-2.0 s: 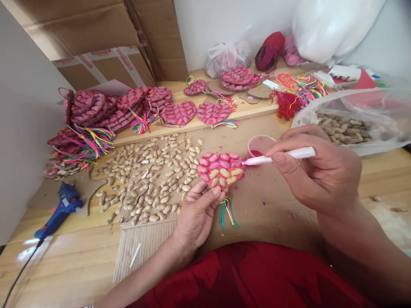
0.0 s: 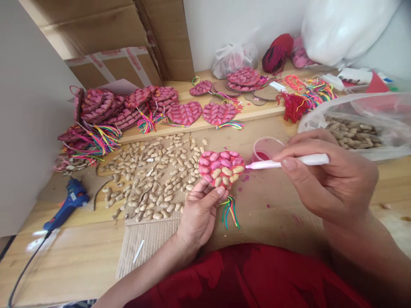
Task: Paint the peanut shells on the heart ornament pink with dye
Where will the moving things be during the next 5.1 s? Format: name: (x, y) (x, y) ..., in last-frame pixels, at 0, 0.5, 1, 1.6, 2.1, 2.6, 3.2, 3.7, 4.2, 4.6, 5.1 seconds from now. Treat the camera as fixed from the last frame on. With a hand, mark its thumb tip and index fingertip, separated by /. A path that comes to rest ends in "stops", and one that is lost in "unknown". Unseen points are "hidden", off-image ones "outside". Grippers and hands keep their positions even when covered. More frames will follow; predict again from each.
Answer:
white brush pen: (287, 163) (259, 176) (249, 182) (277, 151) (283, 148) (279, 172) (260, 178) (255, 186) stops
left hand: (225, 187)/(219, 177) (228, 189)/(220, 180) (229, 190)/(223, 179) (229, 190)/(223, 181) (230, 190)/(223, 180) (230, 191)/(225, 179) stops
right hand: (279, 164)/(277, 158) (260, 183)/(252, 172) (253, 189)/(242, 180) (273, 148)/(275, 148) (277, 146)/(282, 144) (276, 172)/(271, 165) (258, 183)/(252, 176) (253, 191)/(247, 181) stops

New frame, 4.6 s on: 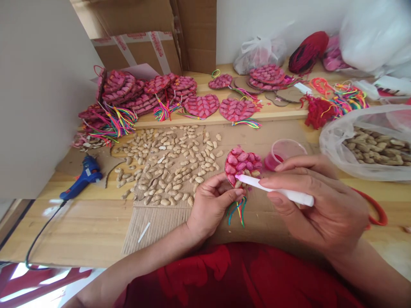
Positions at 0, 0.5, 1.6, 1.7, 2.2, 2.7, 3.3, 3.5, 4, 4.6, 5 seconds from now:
white brush pen: (274, 189) (274, 188) (271, 184) (272, 184) (277, 182) (268, 184) (275, 181) (270, 182) (277, 181) (272, 180) (272, 181)
right hand: (270, 194)/(267, 182) (270, 193)/(267, 181) (270, 190)/(266, 180) (271, 188)/(266, 180) (271, 185)/(266, 179) (268, 190)/(263, 179) (271, 187)/(267, 178) (269, 187)/(264, 178) (273, 183)/(268, 175) stops

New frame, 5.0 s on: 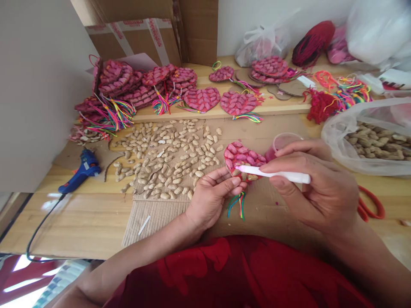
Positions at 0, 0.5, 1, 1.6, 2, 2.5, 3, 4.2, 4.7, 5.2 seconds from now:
white brush pen: (274, 174) (276, 172) (278, 173) (279, 173) (274, 176) (274, 173) (279, 169) (289, 168) (286, 167) (303, 149)
right hand: (273, 177)/(266, 169) (274, 175)/(268, 167) (277, 176)/(271, 168) (276, 177)/(270, 168) (275, 180)/(267, 171) (272, 178)/(267, 167) (275, 173)/(272, 164) (284, 171)/(281, 162) (283, 170)/(280, 161) (301, 142)/(302, 145)

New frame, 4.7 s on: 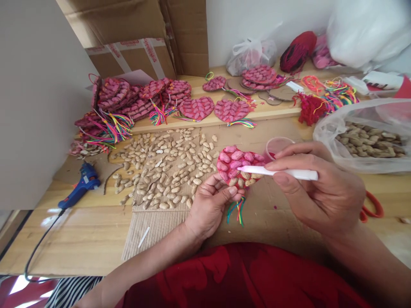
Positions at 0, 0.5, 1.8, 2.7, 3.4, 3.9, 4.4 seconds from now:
white brush pen: (277, 172) (294, 152) (321, 147) (282, 176) (278, 180) (282, 175) (286, 177)
right hand: (275, 174)/(271, 166) (291, 146)/(293, 148) (308, 148)/(312, 140) (276, 180)/(274, 170) (273, 182)/(270, 174) (274, 177)/(273, 169) (279, 180)/(275, 172)

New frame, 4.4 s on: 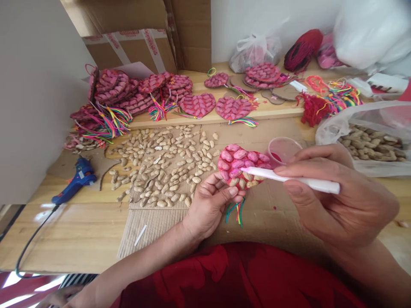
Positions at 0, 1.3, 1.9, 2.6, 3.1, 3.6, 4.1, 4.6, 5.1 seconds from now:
white brush pen: (290, 179) (287, 177) (285, 174) (282, 178) (279, 181) (286, 180) (278, 179) (282, 175) (278, 178)
right hand: (282, 181)/(279, 173) (276, 179)/(274, 173) (276, 177)/(274, 169) (276, 180)/(274, 172) (273, 183)/(272, 175) (277, 182)/(275, 174) (275, 182)/(271, 173) (274, 178)/(271, 170) (272, 179)/(269, 171)

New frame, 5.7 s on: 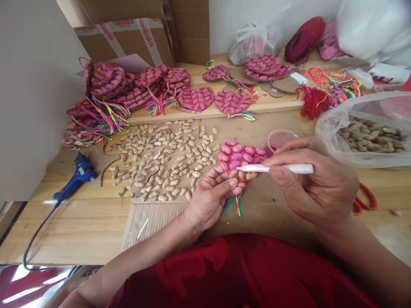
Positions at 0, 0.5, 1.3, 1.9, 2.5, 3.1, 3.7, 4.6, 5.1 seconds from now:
white brush pen: (275, 169) (278, 167) (280, 167) (281, 169) (285, 166) (282, 164) (287, 164) (288, 165) (283, 166)
right hand: (270, 170)/(269, 162) (270, 169)/(269, 161) (273, 168)/(271, 162) (272, 171)/(272, 164) (277, 168)/(275, 162) (278, 168)/(271, 160) (281, 167)/(275, 161) (280, 166)/(278, 160) (276, 169)/(274, 161)

